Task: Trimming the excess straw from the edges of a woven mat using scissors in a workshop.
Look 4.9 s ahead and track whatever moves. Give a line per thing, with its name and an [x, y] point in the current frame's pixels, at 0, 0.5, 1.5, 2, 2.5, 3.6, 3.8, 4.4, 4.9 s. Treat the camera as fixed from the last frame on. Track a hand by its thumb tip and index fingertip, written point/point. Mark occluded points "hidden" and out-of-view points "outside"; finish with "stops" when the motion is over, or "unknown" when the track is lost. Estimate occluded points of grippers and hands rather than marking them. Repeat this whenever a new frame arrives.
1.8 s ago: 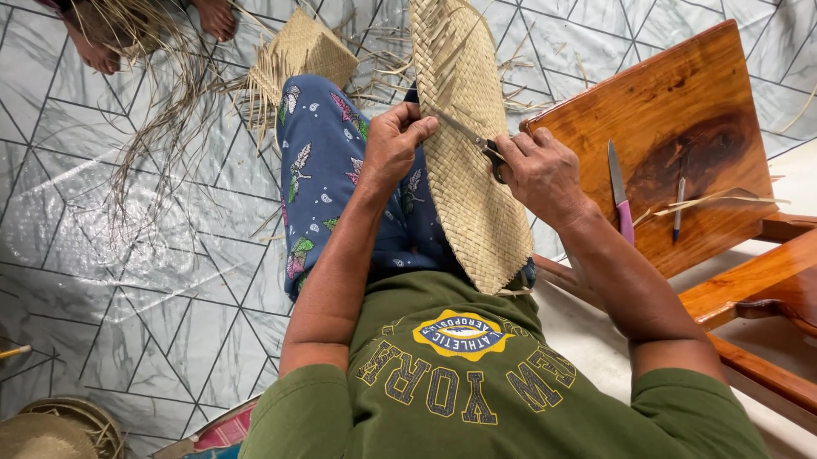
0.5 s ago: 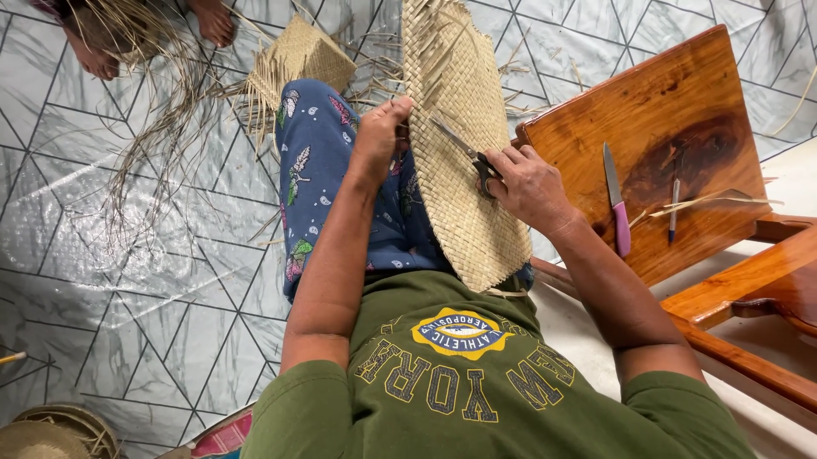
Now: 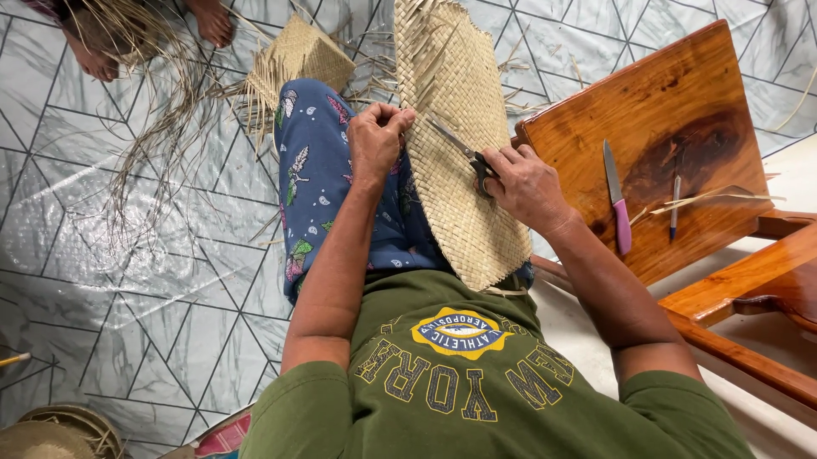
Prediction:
black-handled scissors: [467, 152] [467, 152] [476, 149] [495, 144] [487, 142] [488, 143] [488, 142] [481, 150] [484, 138]
left hand: [411, 114]/[405, 122] [399, 102]/[407, 112] [428, 122]/[414, 120] [440, 128]/[419, 101] [444, 131]/[420, 97] [440, 132]/[428, 130] [442, 132]/[430, 130] [440, 127]/[425, 123] [433, 120]/[423, 119]
right hand: [486, 183]/[487, 157] [486, 183]/[485, 155] [496, 180]/[495, 154] [518, 166]/[514, 135] [511, 160]/[506, 133] [510, 162]/[507, 138] [512, 158]/[508, 135] [506, 166]/[500, 144] [502, 172]/[499, 141]

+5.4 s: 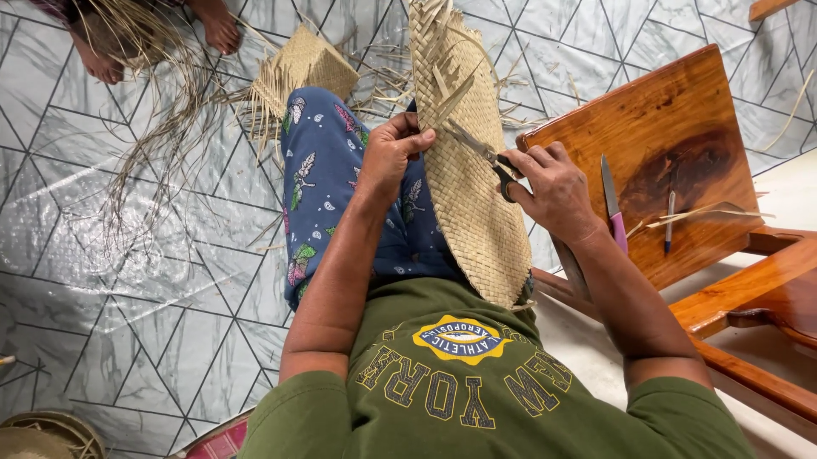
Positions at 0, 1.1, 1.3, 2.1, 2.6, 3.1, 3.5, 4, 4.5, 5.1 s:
black-handled scissors: [488, 154] [473, 147] [472, 145] [475, 147] [477, 142] [475, 144] [468, 146] [475, 136] [472, 137] [473, 144]
left hand: [433, 131]/[424, 133] [444, 137]/[437, 137] [444, 136]/[438, 136] [429, 126]/[422, 129] [439, 130]/[430, 139] [430, 129]/[414, 123] [421, 119]/[412, 125] [432, 128]/[424, 126] [434, 127]/[429, 130] [426, 126]/[413, 123]
right hand: [503, 183]/[501, 152] [494, 168]/[493, 140] [493, 162]/[494, 143] [490, 175]/[489, 146] [499, 157]/[495, 133] [493, 168]/[494, 143] [486, 173]/[481, 145] [494, 155]/[489, 130] [492, 155]/[486, 124] [491, 169]/[489, 139]

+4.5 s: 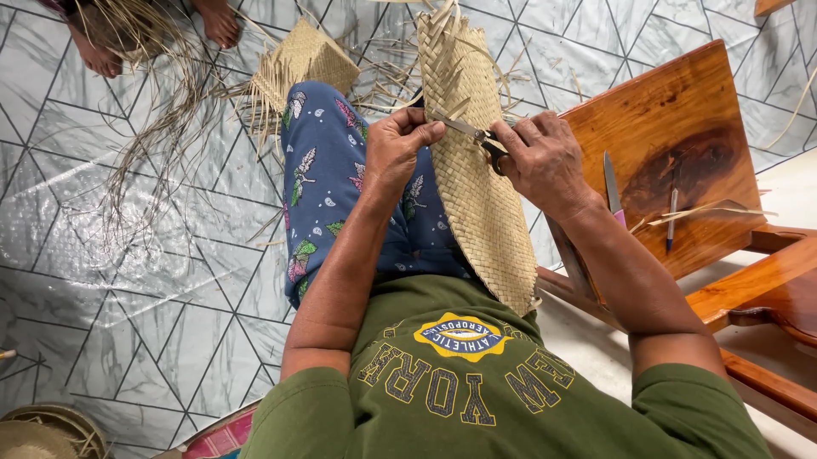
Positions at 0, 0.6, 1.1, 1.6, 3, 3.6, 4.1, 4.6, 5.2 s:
left hand: [440, 123]/[434, 126] [432, 122]/[419, 119] [444, 129]/[433, 124] [432, 126]/[419, 128] [429, 118]/[415, 118] [439, 123]/[426, 123] [439, 123]/[426, 118] [430, 116]/[425, 122] [430, 119]/[427, 130]
right hand: [497, 152]/[492, 121] [495, 166]/[494, 136] [501, 152]/[497, 124] [494, 161]/[494, 137] [494, 163]/[493, 135] [499, 155]/[496, 130] [499, 158]/[496, 135] [502, 155]/[498, 128] [505, 147]/[501, 121]

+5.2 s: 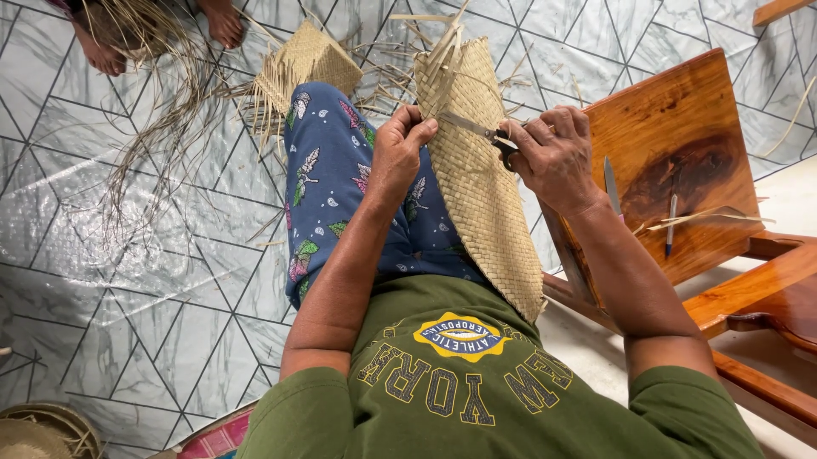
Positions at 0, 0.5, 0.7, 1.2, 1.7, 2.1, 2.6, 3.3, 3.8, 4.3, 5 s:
left hand: [434, 119]/[430, 131] [431, 118]/[425, 133] [440, 120]/[427, 136] [452, 123]/[440, 136] [443, 129]/[431, 137] [441, 130]/[428, 134] [442, 133]/[430, 136] [445, 136]/[436, 136] [444, 137]/[436, 139] [450, 137]/[437, 135] [441, 139]/[431, 129]
right hand: [507, 149]/[504, 123] [511, 145]/[503, 128] [506, 150]/[504, 132] [506, 150]/[499, 124] [501, 155]/[500, 131] [507, 158]/[505, 133] [509, 153]/[505, 133] [505, 155]/[501, 134] [502, 157]/[499, 137] [511, 163]/[511, 138] [499, 172]/[497, 142]

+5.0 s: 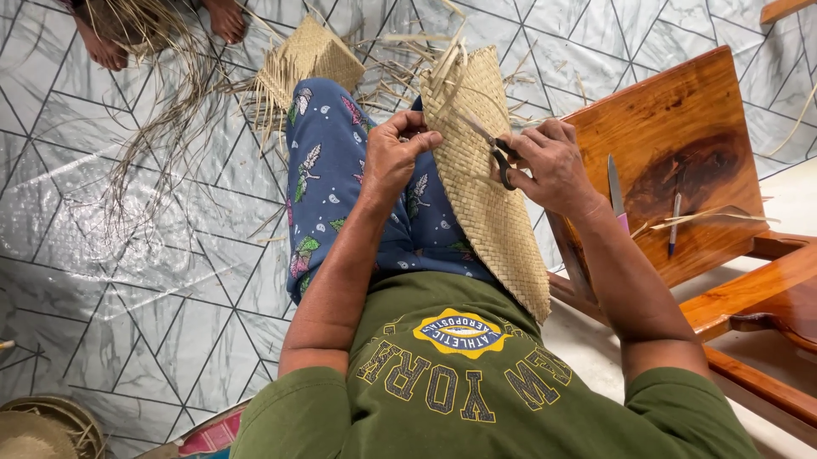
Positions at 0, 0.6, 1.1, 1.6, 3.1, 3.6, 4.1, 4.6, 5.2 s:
woven straw mat: [481, 177] [474, 173] [475, 173] [465, 172] [465, 173] [464, 174] [465, 172] stops
black-handled scissors: [490, 140] [489, 168] [481, 171] [475, 178] [477, 192] [476, 189] [477, 188] stops
left hand: [443, 137]/[433, 126] [409, 124]/[413, 130] [408, 126]/[412, 138] [395, 125]/[400, 136] [400, 126]/[403, 132] [397, 125]/[403, 133] [394, 124]/[403, 131] [395, 123]/[402, 129] [385, 124]/[394, 114]
right hand: [502, 170]/[500, 139] [477, 203]/[484, 170] [479, 204]/[487, 173] [462, 208]/[480, 175] [463, 213]/[471, 186] [462, 213]/[471, 185] [463, 212]/[472, 186] [464, 208]/[473, 185] [473, 208]/[474, 181]

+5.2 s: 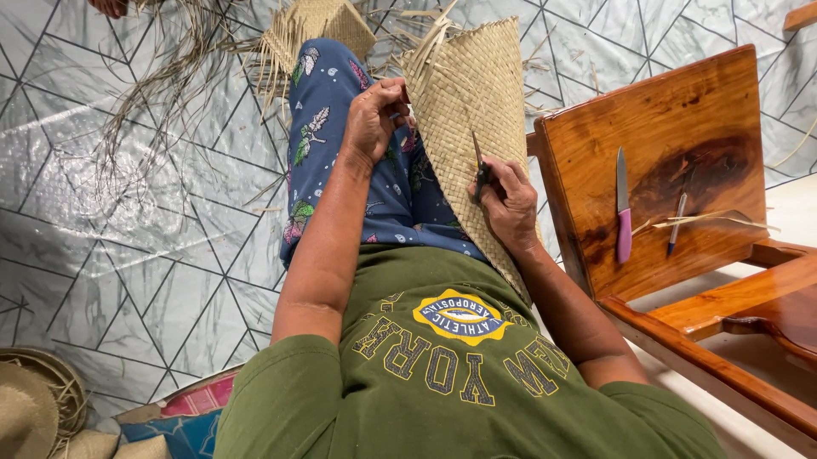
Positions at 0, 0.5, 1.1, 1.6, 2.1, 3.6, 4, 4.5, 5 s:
black-handled scissors: [480, 161] [482, 159] [481, 160] [482, 159] [482, 159] [492, 114] [487, 111] [483, 118] [486, 126]
left hand: [394, 91]/[405, 82] [391, 87]/[403, 75] [390, 88]/[402, 76] [392, 88]/[403, 76] [391, 85]/[407, 84] [440, 113]/[433, 103] [438, 106]/[435, 105] [436, 107]/[434, 108] [422, 105]/[416, 87]
right hand: [477, 187]/[481, 158] [472, 185]/[480, 156] [471, 185]/[480, 156] [471, 185]/[480, 156] [470, 185]/[481, 156] [519, 135]/[510, 105] [512, 126]/[504, 98] [503, 129]/[500, 107] [503, 159]/[495, 125]

